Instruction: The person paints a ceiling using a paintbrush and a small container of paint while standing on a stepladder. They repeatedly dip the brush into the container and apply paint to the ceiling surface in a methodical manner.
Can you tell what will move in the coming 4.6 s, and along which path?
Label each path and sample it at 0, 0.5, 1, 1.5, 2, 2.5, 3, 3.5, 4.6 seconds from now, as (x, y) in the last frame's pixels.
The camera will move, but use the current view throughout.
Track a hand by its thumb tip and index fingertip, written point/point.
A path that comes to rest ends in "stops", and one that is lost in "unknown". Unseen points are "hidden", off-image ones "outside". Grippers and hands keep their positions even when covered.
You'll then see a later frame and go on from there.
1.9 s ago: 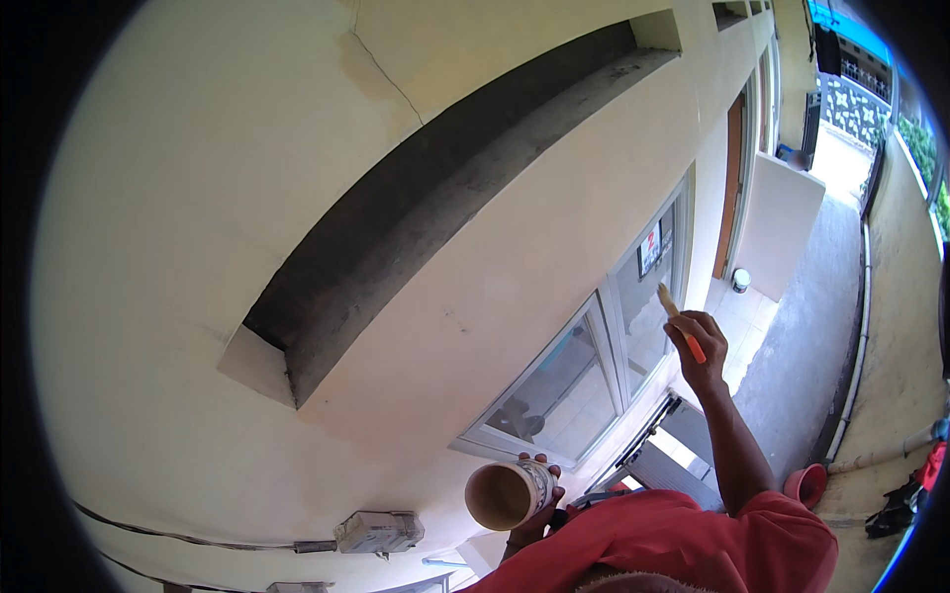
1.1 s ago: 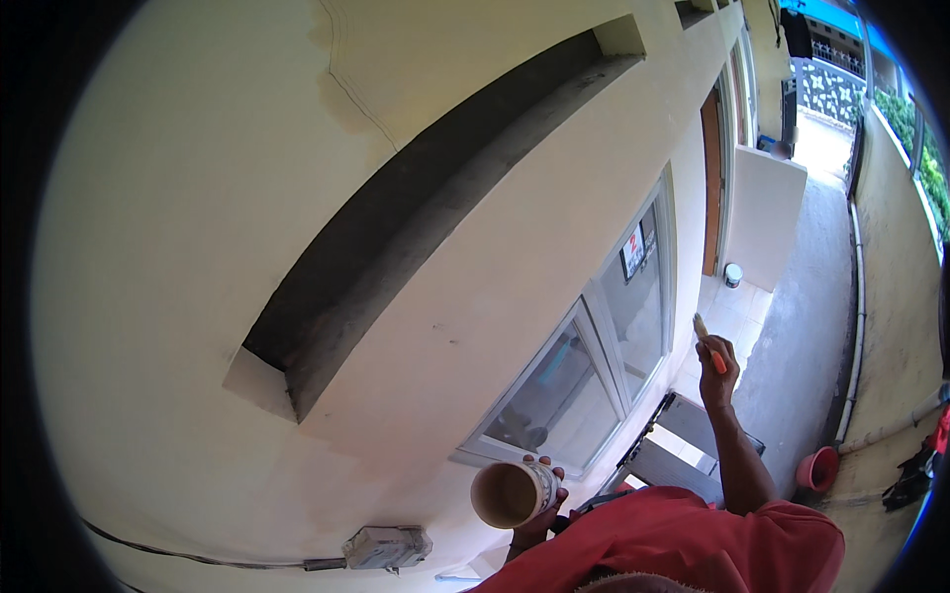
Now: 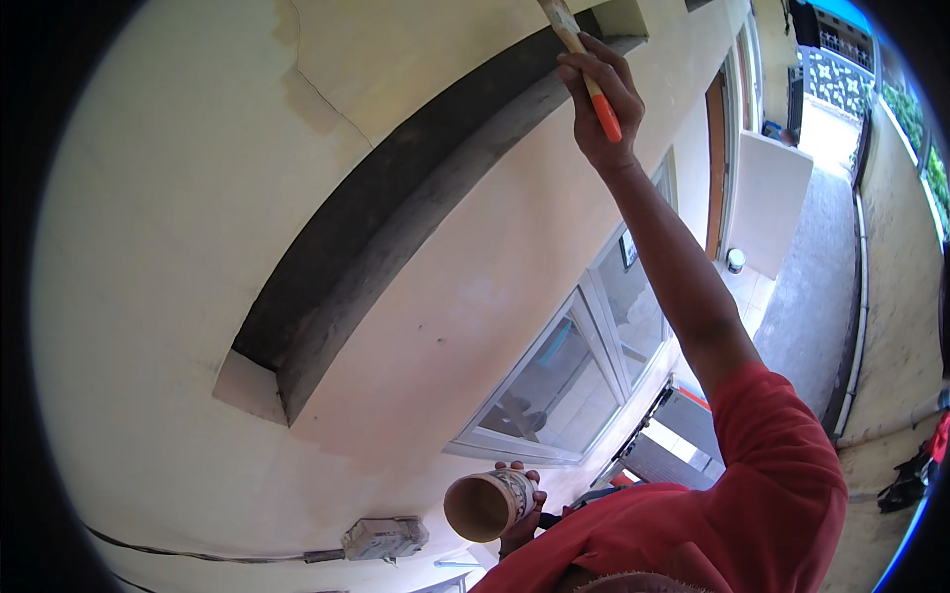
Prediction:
paintbrush with orange-tipped handle: (580, 56) (562, 105) (579, 58) (663, 194) (697, 331) (725, 375) (732, 391) (731, 394) (738, 398)
small labeled paint container: (492, 505) (490, 503) (490, 509) (499, 496) (516, 478) (521, 484) (497, 520) (487, 527) (452, 525)
right hand: (555, 72)/(559, 58) (563, 107)/(558, 98) (596, 53)/(590, 49) (686, 189)/(677, 183) (709, 326)/(703, 321) (717, 387)/(713, 377) (721, 394)/(727, 393) stops

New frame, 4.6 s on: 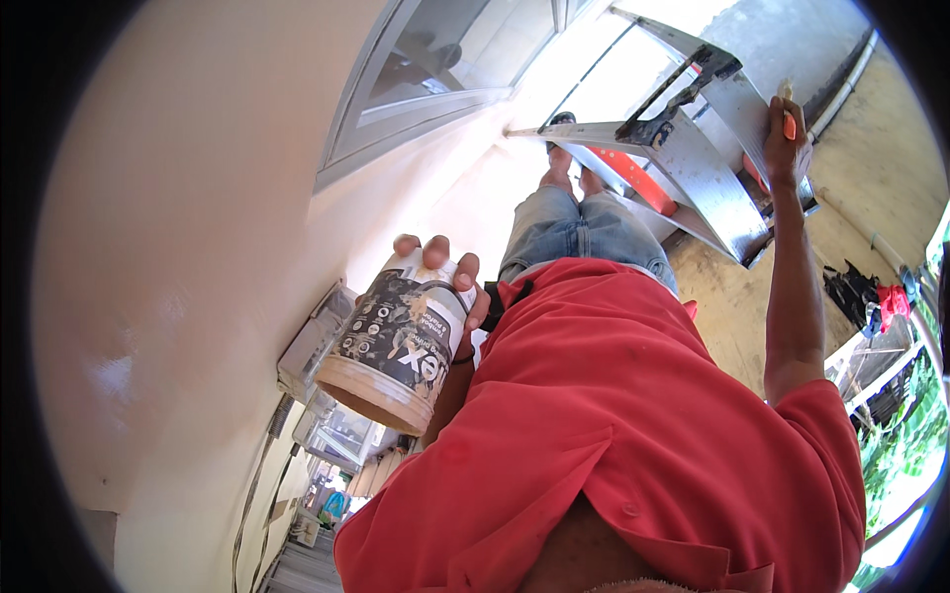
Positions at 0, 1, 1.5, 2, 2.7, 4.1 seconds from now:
paintbrush with orange-tipped handle: (788, 111) (788, 102) (790, 103) (785, 104) (790, 90) (787, 96)
small labeled paint container: (398, 341) (427, 369) (431, 370) (409, 325) (439, 379) (423, 390)
left hand: (380, 294)/(399, 245) (407, 329)/(421, 291) (407, 309)/(429, 265) (386, 267)/(420, 211) (423, 354)/(415, 320) (410, 360)/(405, 328)
right hand: (774, 98)/(777, 97) (774, 90)/(776, 87) (775, 92)/(777, 93) (773, 96)/(774, 92) (775, 80)/(776, 78) (773, 83)/(774, 81)

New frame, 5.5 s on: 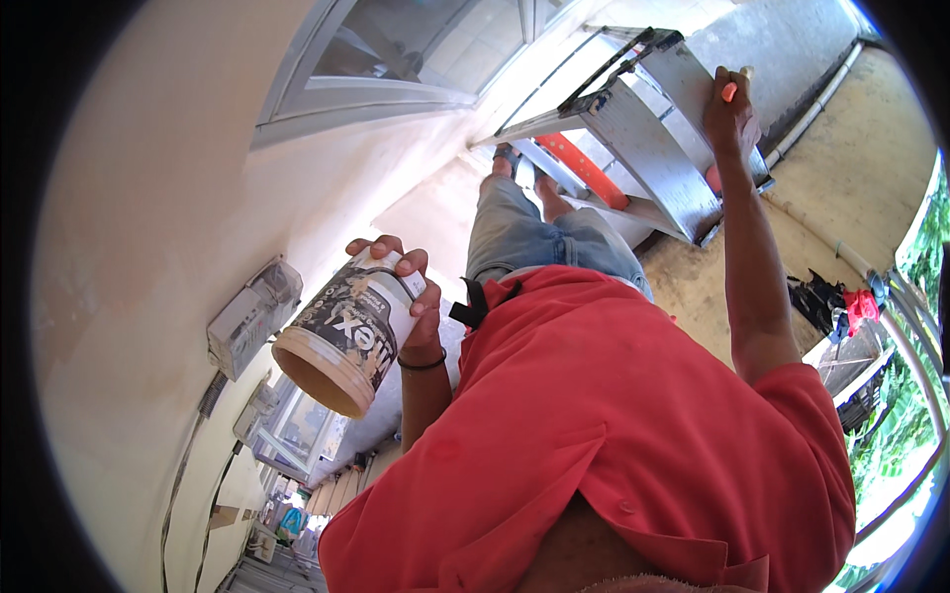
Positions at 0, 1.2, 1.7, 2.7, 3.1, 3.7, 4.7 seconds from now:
paintbrush with orange-tipped handle: (736, 83) (741, 90) (739, 88) (737, 89) (738, 95) (727, 94) (672, 49)
small labeled paint container: (349, 331) (346, 432) (349, 430) (304, 358) (316, 342) (313, 318) (307, 214)
left hand: (344, 289)/(349, 250) (324, 395)/(312, 351) (329, 395)/(318, 351) (294, 311)/(302, 261) (312, 286)/(329, 238) (291, 282)/(312, 225) (277, 222)/(316, 169)
right hand: (719, 69)/(723, 74) (723, 75)/(727, 79) (719, 75)/(723, 80) (709, 97)/(717, 84) (712, 107)/(719, 92) (703, 117)/(712, 93) (708, 29)/(678, 19)

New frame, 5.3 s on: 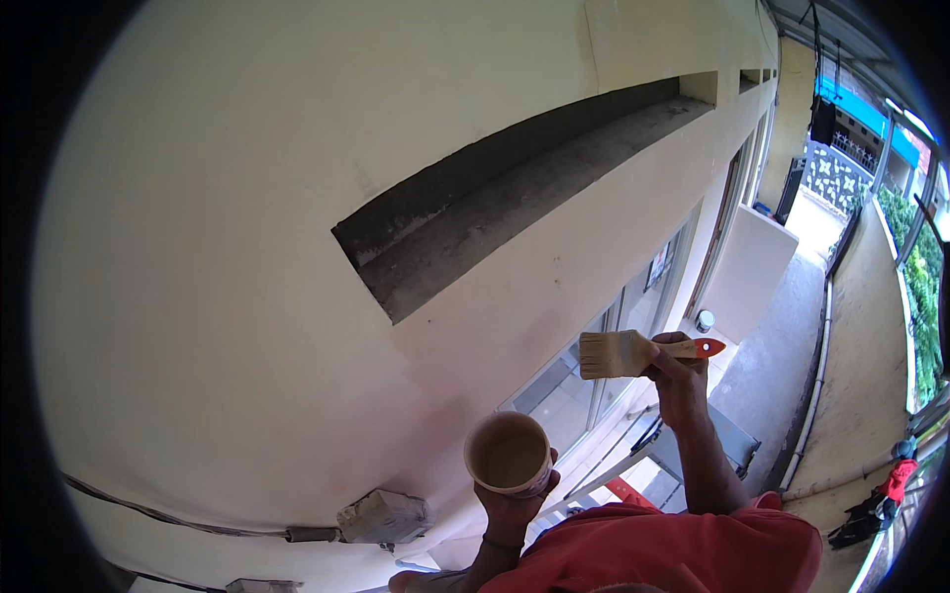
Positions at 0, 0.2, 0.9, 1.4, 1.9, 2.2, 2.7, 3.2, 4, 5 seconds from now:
paintbrush with orange-tipped handle: (650, 353) (648, 344) (649, 363) (594, 368) (572, 388) (601, 372) (625, 390) (605, 370) (734, 91) (643, 135)
small labeled paint container: (509, 455) (513, 447) (562, 420) (565, 416) (562, 421) (564, 421) (568, 428) (532, 418) (479, 485) (476, 479)
left hand: (477, 457)/(520, 432) (481, 449)/(522, 425) (502, 419)/(536, 394) (499, 419)/(531, 395) (498, 425)/(531, 399) (498, 428)/(530, 404) (508, 430)/(543, 406) (493, 421)/(533, 399) (469, 477)/(496, 449) (472, 476)/(495, 445)
right hand: (654, 346)/(654, 342) (654, 338)/(658, 330) (647, 363)/(656, 331) (570, 387)/(581, 369) (554, 407)/(566, 386) (578, 383)/(588, 370) (610, 391)/(617, 379) (631, 339)/(620, 347) (725, 80)/(729, 81) (631, 132)/(641, 122)

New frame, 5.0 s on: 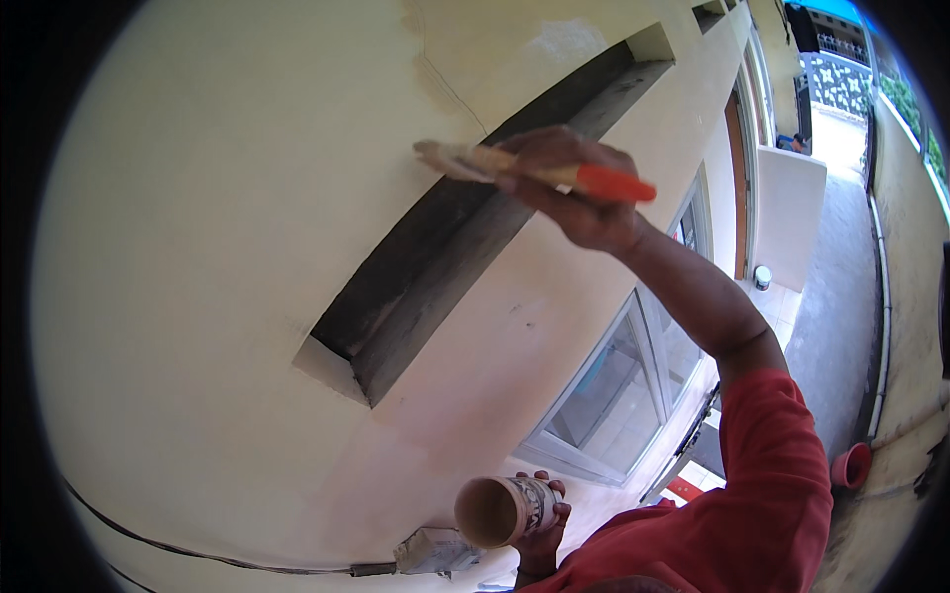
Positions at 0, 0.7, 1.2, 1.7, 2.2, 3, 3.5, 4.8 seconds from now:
paintbrush with orange-tipped handle: (527, 170) (432, 223) (411, 206) (424, 191) (327, 421) (294, 309) (479, 50) (336, 223)
left hand: (499, 508)/(518, 478) (497, 505)/(520, 479) (502, 516)/(521, 488) stops
right hand: (513, 173)/(518, 159) (409, 238)/(413, 211) (420, 209)/(403, 203) (413, 187)/(423, 164) (323, 396)/(307, 405) (297, 297)/(281, 302) (463, 46)/(472, 31) (316, 227)/(311, 218)

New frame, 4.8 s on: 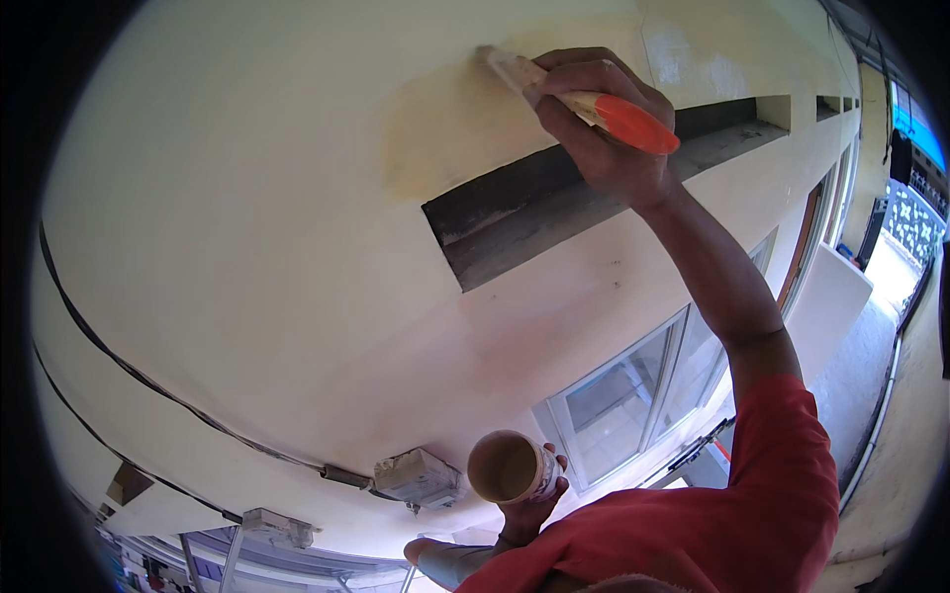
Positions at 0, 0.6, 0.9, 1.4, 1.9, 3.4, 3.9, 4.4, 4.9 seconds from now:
paintbrush with orange-tipped handle: (567, 98) (537, 21) (445, 117) (442, 176) (732, 60) outside (687, 41) (703, 42) (731, 90)
right hand: (541, 91)/(550, 80) (524, 34)/(528, 19) (418, 136)/(418, 118) (457, 180)/(441, 174) (722, 53)/(727, 46) outside (681, 41)/(686, 34) (699, 48)/(707, 41) (715, 95)/(714, 85)

